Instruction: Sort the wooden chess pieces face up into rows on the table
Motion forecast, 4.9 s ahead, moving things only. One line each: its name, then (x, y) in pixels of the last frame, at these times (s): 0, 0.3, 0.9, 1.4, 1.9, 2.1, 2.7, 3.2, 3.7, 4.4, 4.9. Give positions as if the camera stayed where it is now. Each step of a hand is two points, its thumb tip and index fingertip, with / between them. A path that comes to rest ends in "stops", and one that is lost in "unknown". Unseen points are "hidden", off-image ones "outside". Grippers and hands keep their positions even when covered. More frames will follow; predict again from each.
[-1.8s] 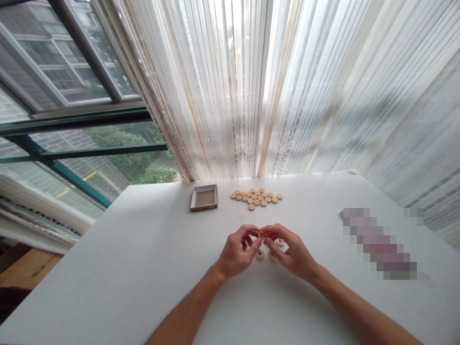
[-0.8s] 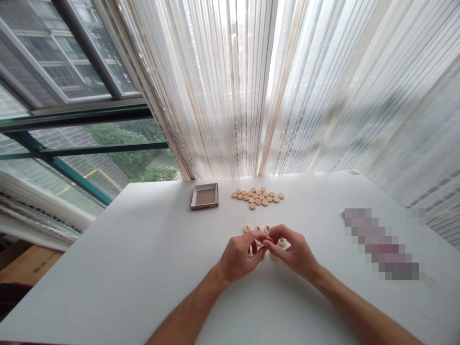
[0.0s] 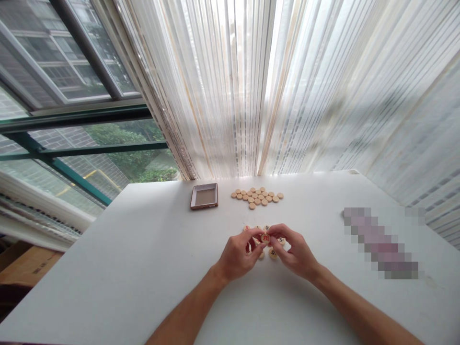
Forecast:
round wooden chess piece with red character: (264, 238) (264, 236) (264, 235) (263, 236) (263, 238) (264, 235) (265, 236) (265, 242) (266, 238) (265, 234) (277, 235)
left hand: (264, 246)/(265, 233) (263, 244)/(264, 232) (263, 242)/(265, 232) (265, 243)/(262, 234) (260, 236)/(263, 234) (262, 239)/(264, 232) (266, 244)/(265, 231) (268, 250)/(269, 239) (267, 247)/(267, 234) (259, 237)/(260, 229) (243, 222)/(245, 219)
right hand: (272, 238)/(269, 236) (270, 241)/(267, 235) (269, 241)/(266, 234) (267, 246)/(264, 239) (266, 245)/(265, 238) (266, 243)/(266, 236) (267, 241)/(266, 236) (267, 239)/(271, 241) (269, 239)/(268, 238) (267, 240)/(265, 236) (281, 237)/(281, 236)

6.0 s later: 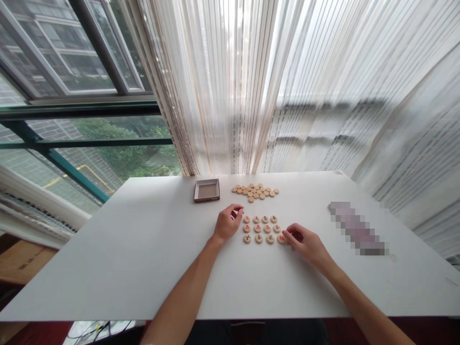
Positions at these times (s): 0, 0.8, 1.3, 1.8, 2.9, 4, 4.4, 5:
round wooden chess piece with black character: (276, 191) (276, 191) (282, 193) (269, 212) (263, 220) stops
left hand: (243, 210)/(244, 209) (243, 211)/(244, 209) (243, 209)/(244, 209) (256, 221)/(256, 215) (263, 222)/(262, 218) (264, 227)/(265, 219) (267, 232)/(267, 224) (264, 227)/(264, 218)
right hand: (284, 232)/(286, 238) (281, 196)/(278, 186) (283, 196)/(279, 193) (272, 211)/(267, 211) (265, 228)/(261, 222) (267, 225)/(266, 220) (268, 223)/(270, 226) (269, 226)/(266, 220)

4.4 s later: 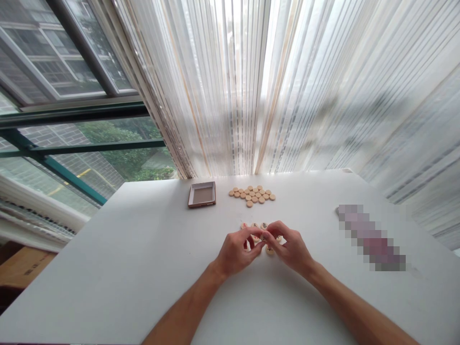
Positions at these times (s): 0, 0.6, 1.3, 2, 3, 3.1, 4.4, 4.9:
left hand: (264, 245)/(264, 234) (261, 239)/(261, 228) (262, 239)/(260, 235) (260, 238)/(262, 228) (263, 245)/(263, 233) (262, 245)/(263, 232) (264, 242)/(261, 235) (258, 234)/(262, 231)
right hand: (265, 234)/(267, 237) (266, 238)/(263, 230) (261, 245)/(260, 238) (265, 241)/(263, 232) (267, 233)/(267, 236) (267, 233)/(267, 235) (263, 246)/(259, 239) (265, 242)/(264, 235)

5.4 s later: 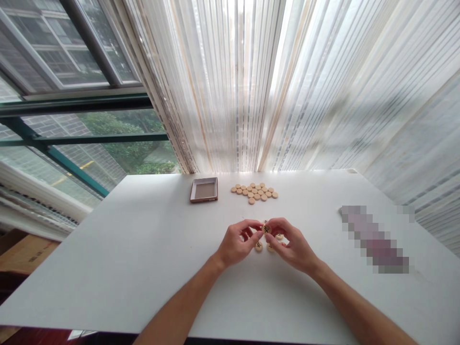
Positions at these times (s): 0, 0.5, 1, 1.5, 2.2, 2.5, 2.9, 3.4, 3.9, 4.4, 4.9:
round wooden chess piece with black character: (267, 228) (277, 220) (278, 219) (284, 213) (272, 212) stops
round wooden chess piece: (252, 201) (252, 201) (252, 201) (252, 201) (252, 201) (252, 201) (252, 201) (251, 199) (251, 199) (262, 216) (264, 221)
left hand: (263, 234)/(265, 227) (259, 228)/(260, 225) (249, 219)/(250, 218) (240, 211)/(240, 210) (241, 213)/(243, 212) (241, 213)/(243, 213) (242, 213)/(242, 212) (255, 200)/(251, 197) (254, 202)/(253, 200) (262, 222)/(261, 216) (264, 221)/(262, 221)
right hand: (268, 236)/(268, 229) (280, 221)/(280, 217) (279, 219)/(278, 218) (287, 215)/(284, 210) (273, 209)/(273, 211) (272, 209)/(275, 212) (280, 204)/(280, 209) (286, 200)/(283, 205) (292, 197)/(287, 202) (270, 227)/(265, 216) (269, 227)/(265, 223)

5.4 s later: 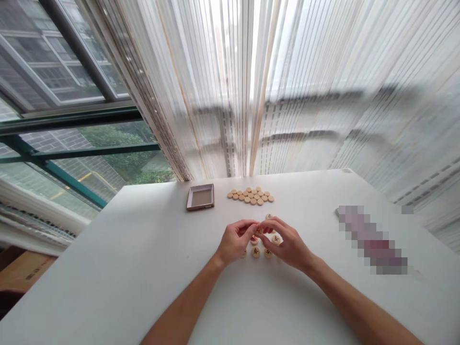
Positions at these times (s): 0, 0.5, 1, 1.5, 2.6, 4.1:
round wooden chess piece: (257, 230) (259, 230) (260, 230) (248, 219) (253, 222) (262, 232)
left hand: (257, 226)/(261, 224) (259, 228)/(259, 227) (260, 232)/(258, 227) (248, 219)/(248, 215) (257, 229)/(255, 218) (264, 240)/(264, 231)
right hand: (262, 236)/(259, 230) (262, 237)/(259, 230) (261, 236)/(262, 231) (269, 227)/(264, 220) (282, 211)/(278, 214) (262, 235)/(263, 234)

